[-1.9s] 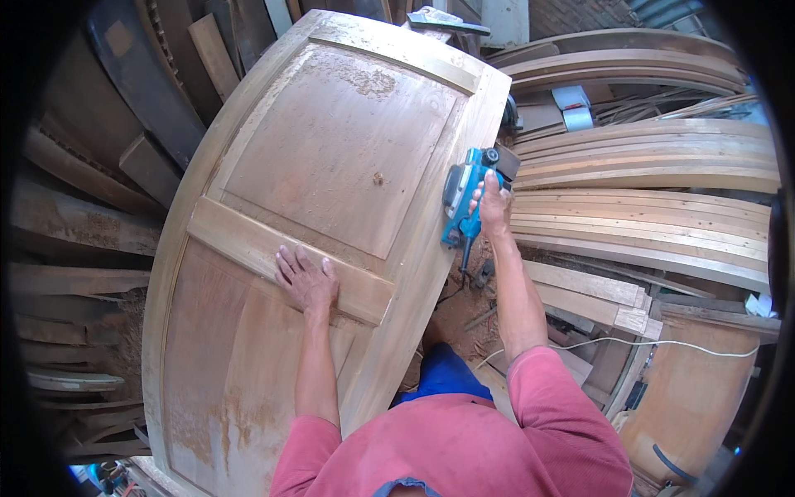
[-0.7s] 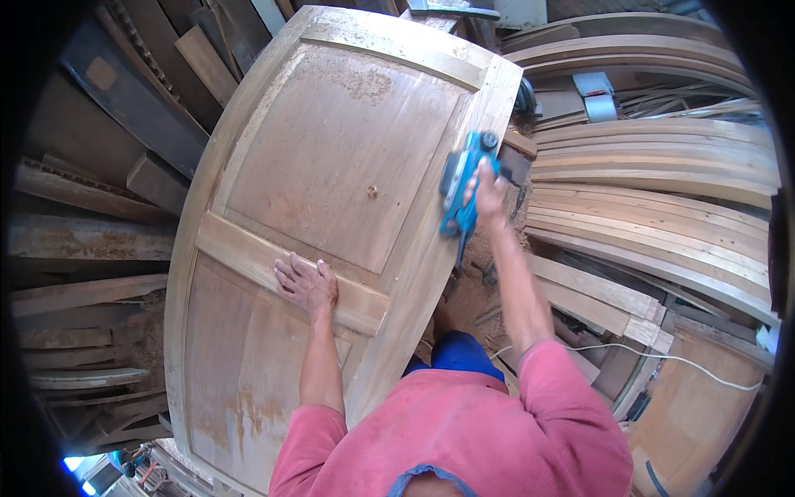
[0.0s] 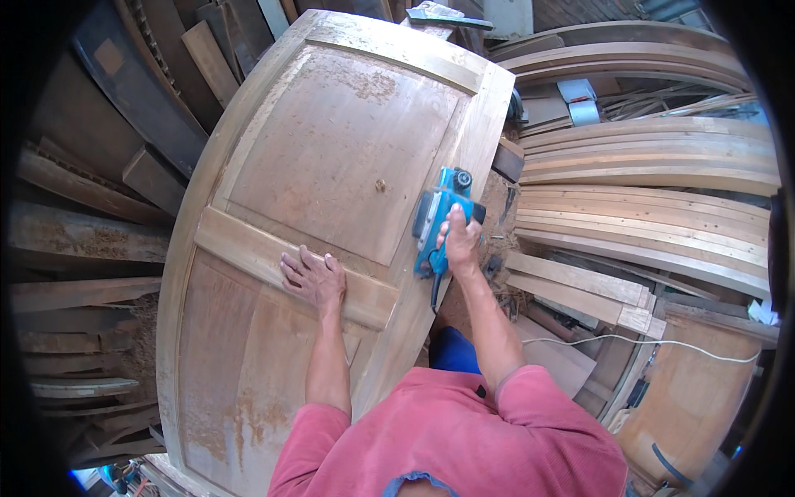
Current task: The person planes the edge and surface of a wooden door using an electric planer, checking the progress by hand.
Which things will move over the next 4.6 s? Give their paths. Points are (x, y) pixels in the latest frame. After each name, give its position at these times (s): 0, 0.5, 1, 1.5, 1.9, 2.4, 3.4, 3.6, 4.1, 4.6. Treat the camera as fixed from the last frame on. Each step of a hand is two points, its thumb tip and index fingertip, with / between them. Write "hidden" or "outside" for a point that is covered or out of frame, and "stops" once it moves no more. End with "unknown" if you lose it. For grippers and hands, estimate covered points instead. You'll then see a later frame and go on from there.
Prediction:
blue electric planer: (442, 221) (468, 142) (488, 99) (495, 75) (498, 122) (507, 78) (452, 214) (436, 259) (414, 302) (320, 273)
left hand: (326, 258)/(298, 247) (323, 264)/(296, 253) (320, 274)/(294, 259) (318, 278)/(292, 261) (316, 281)/(291, 263) (315, 281)/(288, 264) (387, 291)/(348, 282) (361, 324)/(325, 328) (315, 347)/(289, 358) (317, 348)/(289, 359)
right hand: (457, 205)/(448, 222) (485, 116)/(476, 134) (500, 74)/(494, 91) (509, 49)/(503, 62) (512, 107)/(505, 121) (519, 58)/(514, 72) (467, 203)/(462, 215) (445, 254)/(449, 263) (429, 311)/(437, 310) (306, 266)/(329, 272)

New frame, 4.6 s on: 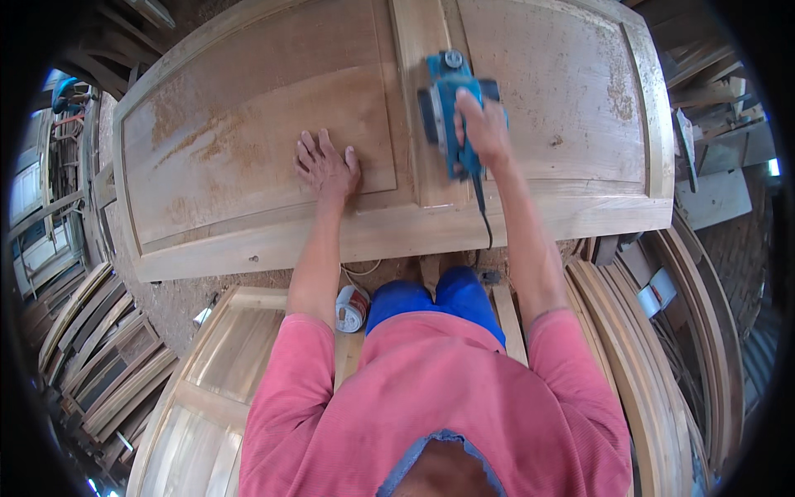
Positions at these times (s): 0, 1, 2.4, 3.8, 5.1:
blue electric planer: (455, 114) (432, 164) (413, 94) (464, 171) (456, 35)
left hand: (347, 152)/(318, 132) (346, 153)/(318, 131) (350, 156)/(322, 136) (351, 128)/(319, 113) (363, 109)/(328, 96)
right hand: (457, 96)/(458, 122) (429, 167)/(432, 181) (416, 74)/(419, 107) (467, 185)/(466, 198) (471, 13)/(463, 34)

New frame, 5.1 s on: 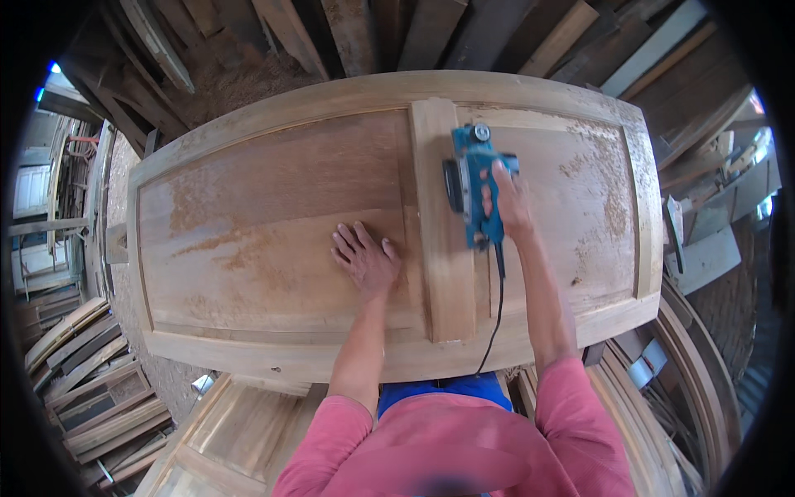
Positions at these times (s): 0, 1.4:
blue electric planer: (478, 184) (460, 364)
left hand: (385, 241)/(353, 224) (369, 302)/(343, 281)
right hand: (495, 163)/(485, 180) (466, 381)/(464, 383)

